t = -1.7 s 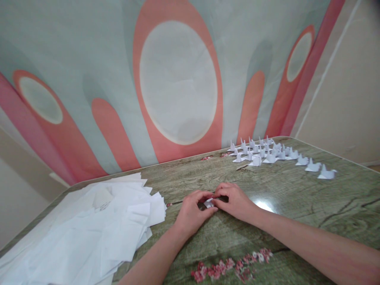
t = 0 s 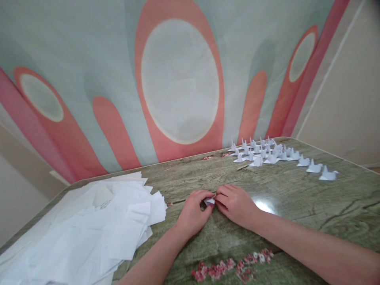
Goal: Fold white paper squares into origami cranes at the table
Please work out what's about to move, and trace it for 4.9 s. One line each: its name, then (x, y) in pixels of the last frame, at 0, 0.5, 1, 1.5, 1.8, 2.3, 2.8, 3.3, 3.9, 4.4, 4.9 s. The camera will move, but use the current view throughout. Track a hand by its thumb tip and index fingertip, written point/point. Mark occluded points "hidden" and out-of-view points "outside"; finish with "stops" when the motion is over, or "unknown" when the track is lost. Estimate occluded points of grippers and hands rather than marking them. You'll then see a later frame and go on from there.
left hand: (212, 206)/(217, 199) (210, 207)/(217, 202) (213, 208)/(216, 204) (213, 208)/(211, 212) (211, 208)/(209, 213) (213, 212)/(213, 213) (214, 216)/(217, 209) (223, 237)/(219, 216) (209, 212)/(212, 206) (208, 209)/(210, 200) (205, 205)/(204, 204)
right hand: (217, 201)/(217, 203) (216, 204)/(217, 205) (217, 205)/(217, 204) (216, 203)/(219, 206) (216, 203)/(220, 207) (221, 203)/(215, 207) (225, 198)/(214, 202) (221, 203)/(216, 204) (219, 203)/(214, 202) (217, 205)/(212, 202) (214, 203)/(211, 203)

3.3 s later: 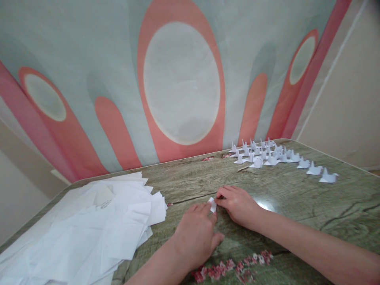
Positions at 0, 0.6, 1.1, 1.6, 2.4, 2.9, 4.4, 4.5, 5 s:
left hand: (223, 237)/(220, 216) (209, 213)/(212, 207) (208, 209)/(210, 201) (206, 206)/(204, 204) (207, 208)/(209, 206) (210, 214)/(214, 204) (212, 209)/(209, 204) (212, 207)/(207, 205) (207, 208)/(208, 206)

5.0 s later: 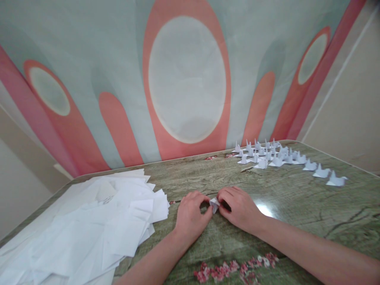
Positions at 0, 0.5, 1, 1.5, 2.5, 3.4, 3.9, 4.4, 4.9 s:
right hand: (222, 204)/(221, 206) (217, 202)/(217, 204) (217, 200)/(216, 202) (216, 199)/(216, 202) (215, 203)/(211, 203) (215, 202)/(213, 204) (216, 203)/(213, 204) (218, 204)/(213, 203) (216, 200)/(213, 203)

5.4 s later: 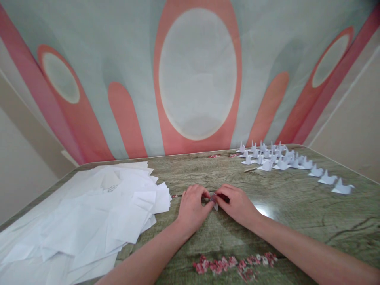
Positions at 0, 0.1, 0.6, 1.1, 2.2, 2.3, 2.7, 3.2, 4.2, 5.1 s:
left hand: (211, 203)/(209, 200) (211, 202)/(209, 200) (211, 203)/(211, 202) (211, 203)/(211, 201) (212, 201)/(213, 201) (211, 200)/(212, 202) (209, 201)/(207, 204) (206, 203)/(208, 204) (203, 203)/(212, 199) (198, 201)/(213, 199)
right hand: (216, 197)/(216, 201) (217, 196)/(216, 201) (216, 195)/(217, 202) (216, 198)/(216, 202) (219, 202)/(214, 203) (219, 202)/(215, 203) (218, 201)/(214, 202) (219, 203)/(214, 203) (219, 207)/(212, 205) (223, 216)/(212, 209)

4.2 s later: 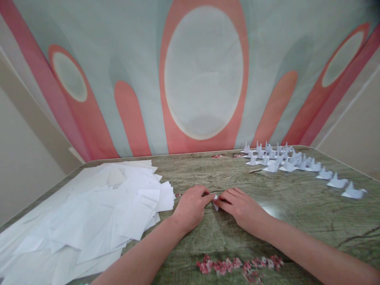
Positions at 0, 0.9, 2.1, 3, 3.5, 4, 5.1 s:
left hand: (207, 202)/(216, 199) (202, 201)/(217, 198) (208, 205)/(215, 203) (213, 209)/(215, 204) (222, 209)/(219, 205) (221, 210)/(219, 204) (216, 200)/(219, 197)
right hand: (223, 208)/(215, 205) (228, 216)/(216, 209) (233, 201)/(221, 200) (221, 211)/(214, 202) (221, 209)/(213, 202) (222, 203)/(215, 202) (224, 197)/(220, 201)

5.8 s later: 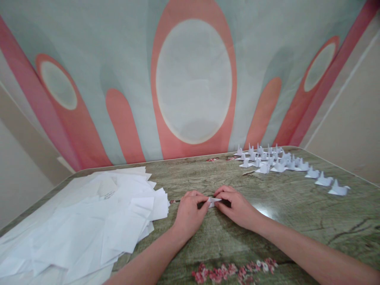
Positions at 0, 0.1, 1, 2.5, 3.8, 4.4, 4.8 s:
left hand: (208, 203)/(213, 200) (209, 203)/(213, 200) (211, 204)/(212, 205) (214, 222)/(215, 205) (209, 208)/(214, 201) (213, 208)/(215, 205) (214, 208)/(217, 209)

